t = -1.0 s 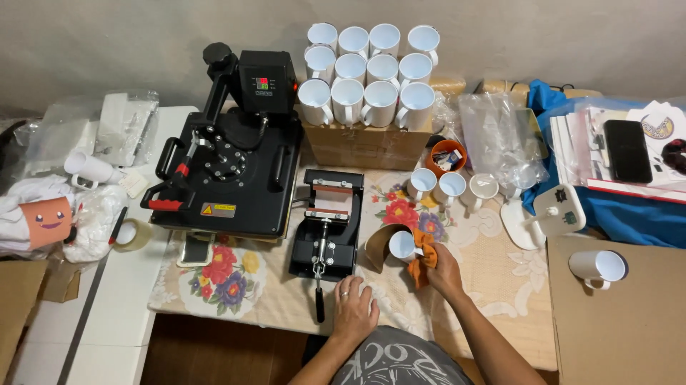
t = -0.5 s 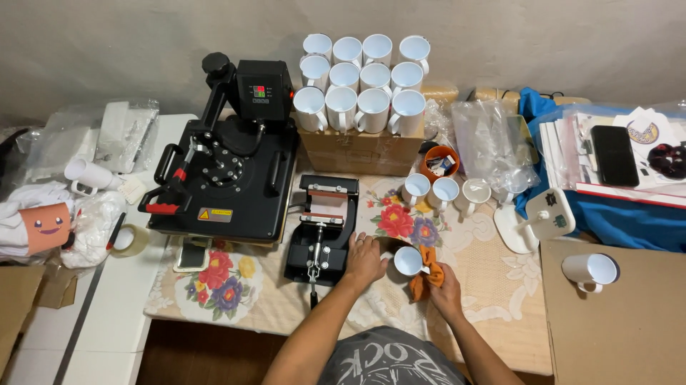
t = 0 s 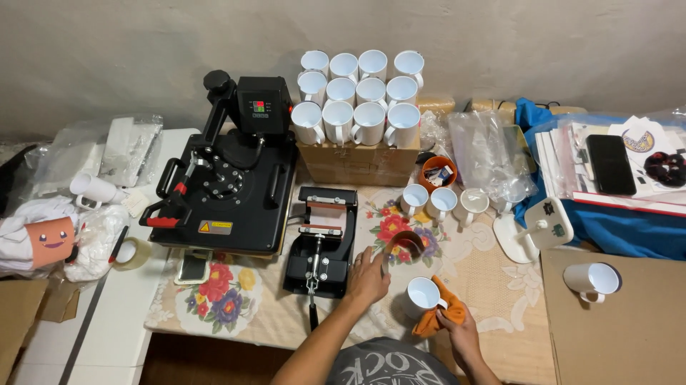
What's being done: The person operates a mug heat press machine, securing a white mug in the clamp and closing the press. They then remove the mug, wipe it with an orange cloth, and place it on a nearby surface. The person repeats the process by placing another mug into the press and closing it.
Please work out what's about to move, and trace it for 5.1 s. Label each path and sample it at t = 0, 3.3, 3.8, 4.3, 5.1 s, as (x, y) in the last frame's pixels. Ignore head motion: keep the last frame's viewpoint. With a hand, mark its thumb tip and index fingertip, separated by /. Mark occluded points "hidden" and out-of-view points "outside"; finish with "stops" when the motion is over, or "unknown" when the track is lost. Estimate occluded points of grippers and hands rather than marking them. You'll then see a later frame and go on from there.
white mug: (422, 295) (122, 317) (315, 282) (507, 305) (570, 279)
orange cloth: (443, 310) (175, 318) (349, 302) (511, 333) (551, 301)
right hand: (437, 309)/(444, 291) (149, 327)/(154, 307) (327, 310)/(344, 286) (512, 331)/(532, 327) (562, 301)/(578, 298)

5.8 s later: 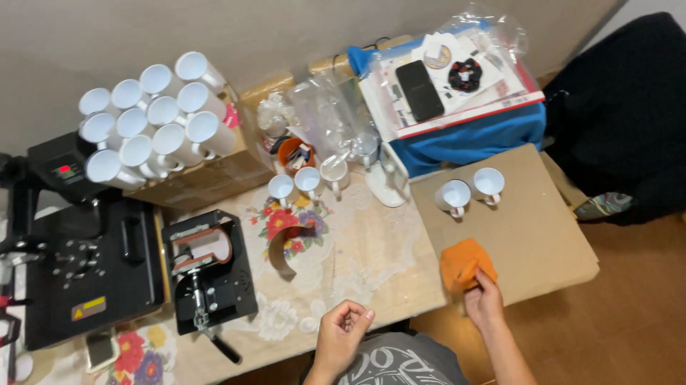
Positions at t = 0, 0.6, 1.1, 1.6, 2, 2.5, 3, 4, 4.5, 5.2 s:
orange cloth: (465, 264) (369, 252) (352, 235) stops
curved brown wrap sheet: (283, 248) (283, 248) (283, 248) (280, 249) (292, 241) (273, 245) (267, 256) (206, 327) (197, 331) (161, 368)
white mug: (308, 182) (308, 182) (308, 182) (308, 182) (311, 187) (281, 239) (207, 291) (156, 340) (146, 348) outside
left hand: (371, 313)/(367, 323) (239, 336)/(235, 349) (222, 321)/(218, 333) (267, 274)/(258, 265) (270, 253)/(270, 240) (247, 256)/(250, 243) (216, 275)/(227, 259) (157, 367)/(141, 333) (183, 364)/(178, 311) outside/(133, 357)
right hand: (474, 268)/(474, 262) (357, 258)/(374, 249) (325, 263)/(335, 254) (305, 211)/(319, 200) (316, 204)/(320, 199) (315, 247)/(315, 244) (248, 299)/(252, 294) (223, 331)/(222, 327) (194, 347)/(195, 337) outside/(158, 383)

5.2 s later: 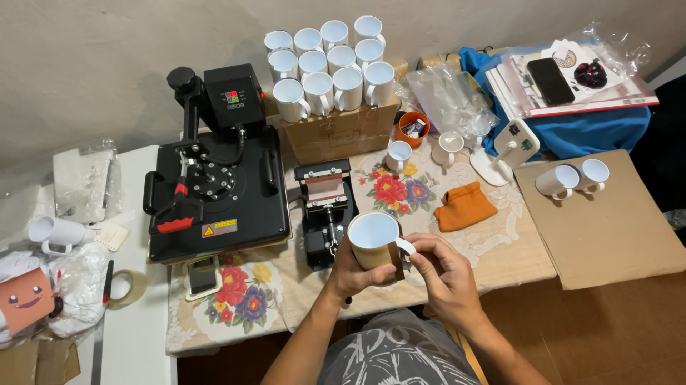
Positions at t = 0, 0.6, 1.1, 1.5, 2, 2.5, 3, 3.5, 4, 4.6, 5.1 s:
curved brown wrap sheet: (377, 255) (378, 270) (391, 261) (425, 240) (463, 225) (484, 217) (475, 213) (473, 210) (478, 217) (430, 212) (393, 246)
white mug: (375, 241) (373, 253) (390, 244) (424, 221) (466, 200) (486, 191) (475, 188) (473, 185) (478, 191) (430, 195) (395, 231)
left hand: (392, 268)/(386, 226) (385, 288)/(390, 237) (412, 270)/(403, 230) (451, 249)/(429, 199) (495, 227)/(457, 173) (514, 215)/(479, 167) (500, 212)/(470, 174) (498, 209)/(470, 172) (506, 214)/(476, 171) (446, 223)/(405, 173) (280, 141)/(248, 132)
right hand: (413, 254)/(406, 251) (415, 261)/(410, 258) (416, 262)/(422, 251) (446, 236)/(450, 227) (486, 209)/(485, 201) (501, 201)/(499, 191) (495, 198)/(492, 187) (493, 207)/(493, 190) (491, 210)/(495, 199) (446, 213)/(454, 205) (412, 250)/(421, 242)

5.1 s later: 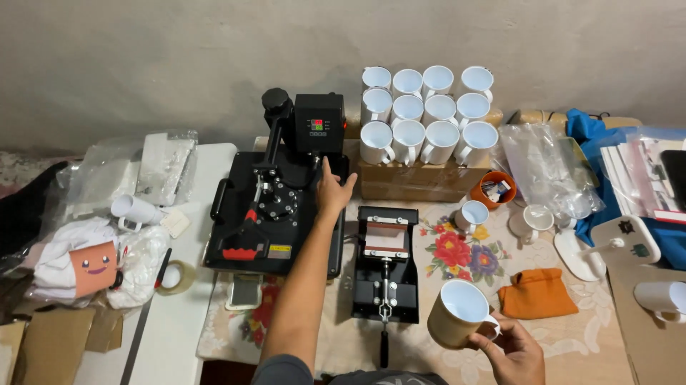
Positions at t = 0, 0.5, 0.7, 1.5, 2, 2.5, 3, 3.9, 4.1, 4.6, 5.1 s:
curved brown wrap sheet: (451, 324) (436, 340) (437, 336) (434, 261) (417, 247) (411, 241) (406, 240) (397, 239) (395, 238) (390, 240) (373, 239)
white mug: (459, 311) (449, 330) (447, 325) (432, 251) (417, 244) (412, 240) (408, 240) (399, 238) (398, 238) (393, 240) (375, 238)
left hand: (354, 175)/(324, 157) (350, 158)/(324, 132) (355, 156)/(327, 132) (389, 349)/(370, 338) (395, 343)/(378, 336) (396, 345)/(377, 332) (397, 345)/(378, 333) (395, 348)/(377, 333) (395, 348)/(377, 334) (395, 348)/(377, 336) (393, 353)/(379, 346)
right hand: (473, 336)/(485, 330) (451, 354)/(466, 356) (455, 355)/(468, 348) (441, 265)/(454, 258) (428, 258)/(432, 251) (424, 247)/(424, 246) (415, 246)/(418, 245) (398, 248)/(408, 242) (400, 248)/(405, 242) (393, 248)/(401, 243) (364, 249)/(366, 227)

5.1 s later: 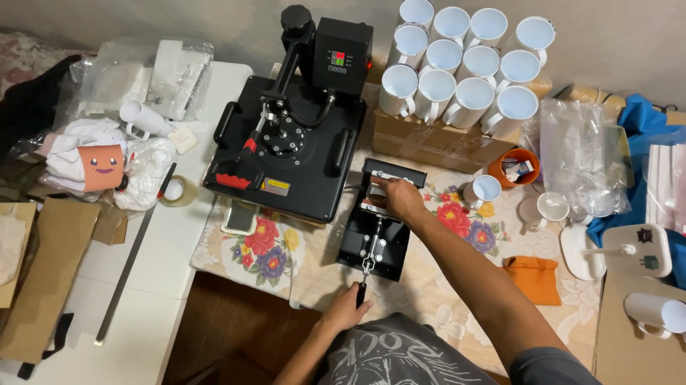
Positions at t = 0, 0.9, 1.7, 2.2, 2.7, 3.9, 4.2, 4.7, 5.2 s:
orange cloth: (532, 279) (532, 279) (526, 277) (498, 261) (387, 271) (375, 253) stops
black mug press lever: (360, 295) (355, 300) (380, 201) stops
left hand: (373, 302)/(361, 293) (372, 319)/(355, 288) (391, 196)/(386, 197) (393, 196)/(388, 196) (395, 198)/(391, 197) (387, 195)/(384, 211) stops
right hand: (366, 201)/(373, 180) (397, 198)/(396, 182) (528, 271)/(558, 301) (494, 254)/(516, 251) (379, 274)/(394, 225) (377, 256)/(381, 242) stops

